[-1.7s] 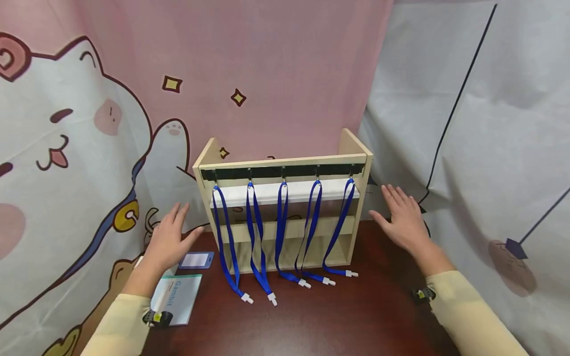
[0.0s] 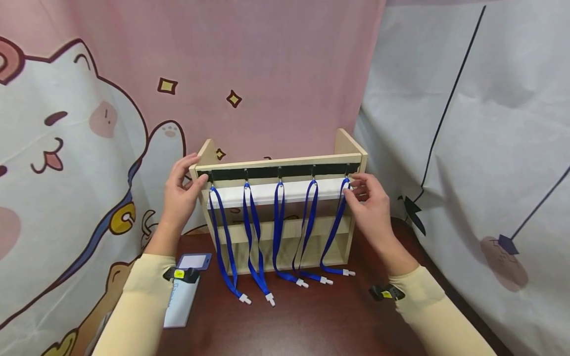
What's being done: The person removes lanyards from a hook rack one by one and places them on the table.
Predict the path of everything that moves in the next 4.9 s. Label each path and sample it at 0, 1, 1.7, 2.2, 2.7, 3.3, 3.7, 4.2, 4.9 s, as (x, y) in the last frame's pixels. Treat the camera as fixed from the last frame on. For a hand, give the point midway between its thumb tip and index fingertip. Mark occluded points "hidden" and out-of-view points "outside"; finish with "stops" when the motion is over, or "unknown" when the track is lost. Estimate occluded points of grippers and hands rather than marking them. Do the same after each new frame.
blue lanyard with white clip: (334, 231) (345, 228) (375, 218) (390, 209) (382, 180) (377, 173) (373, 178) (373, 190) (368, 210)
right hand: (356, 183) (364, 177) (401, 155) (408, 137) (403, 122) (394, 118) (390, 125) (390, 139) (383, 159)

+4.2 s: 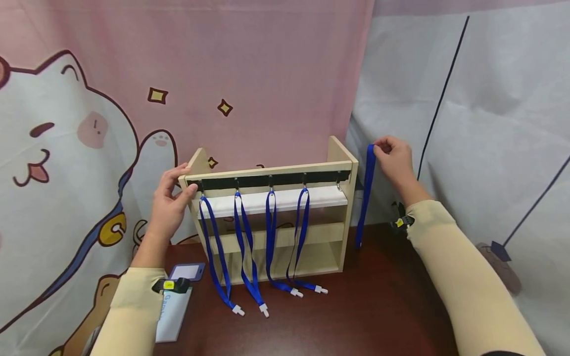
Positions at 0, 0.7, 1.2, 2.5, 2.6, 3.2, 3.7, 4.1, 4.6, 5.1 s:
blue lanyard with white clip: (366, 196) (361, 215) (359, 226) (365, 243) (365, 244) (362, 249) (361, 252) stops
right hand: (382, 145) (376, 165) (375, 177) (365, 211) (364, 214) (359, 229) (357, 236) (357, 235) (367, 226) (366, 218)

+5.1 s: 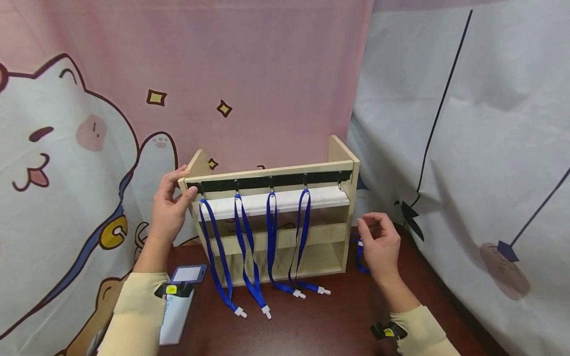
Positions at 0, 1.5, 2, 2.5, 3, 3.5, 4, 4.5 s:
blue lanyard with white clip: (300, 243) (302, 242) (306, 244) (318, 238) (357, 234) (385, 230) (406, 209) (413, 195)
right hand: (368, 219) (317, 194) (321, 194) (336, 186) (368, 172) (400, 159) (437, 144) (446, 135)

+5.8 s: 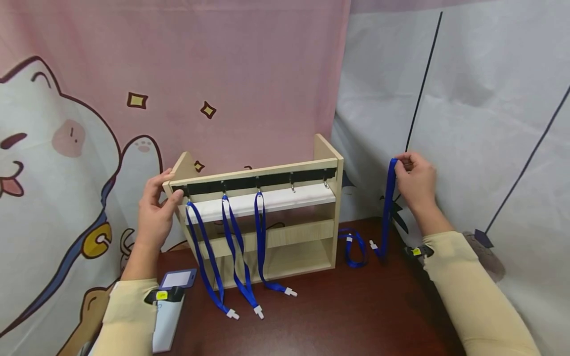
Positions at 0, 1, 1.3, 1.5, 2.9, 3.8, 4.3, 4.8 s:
blue lanyard with white clip: (387, 213) (383, 235) (380, 239) (379, 240) (375, 252) stops
right hand: (405, 159) (394, 186) (390, 191) (390, 194) (379, 231) (368, 242) (369, 239) (369, 218)

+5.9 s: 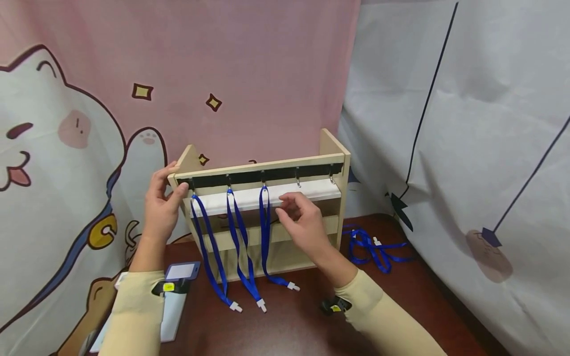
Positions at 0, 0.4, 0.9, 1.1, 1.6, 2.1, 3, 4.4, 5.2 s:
blue lanyard with white clip: (265, 239) (265, 239) (265, 240) (267, 240) (278, 240) (298, 237) (374, 223) (377, 240) (370, 265)
right hand: (284, 206) (273, 194) (271, 193) (274, 193) (283, 192) (312, 181) (397, 160) (404, 178) (388, 202)

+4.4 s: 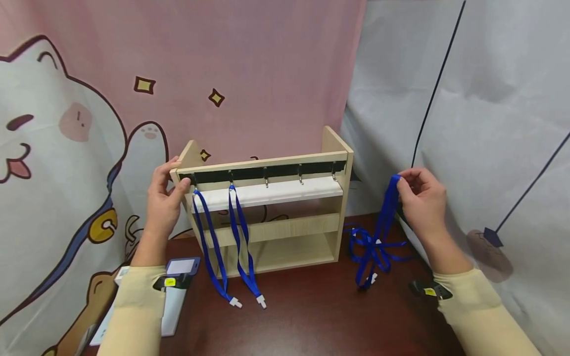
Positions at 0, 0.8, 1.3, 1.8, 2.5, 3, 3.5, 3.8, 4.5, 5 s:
blue lanyard with white clip: (379, 238) (371, 263) (362, 267) (360, 273) (361, 278) (358, 281) (355, 282) (345, 286) stops
right hand: (407, 177) (390, 201) (371, 219) (364, 243) (353, 255) (347, 264) (343, 269) (341, 269) (327, 259) (283, 229)

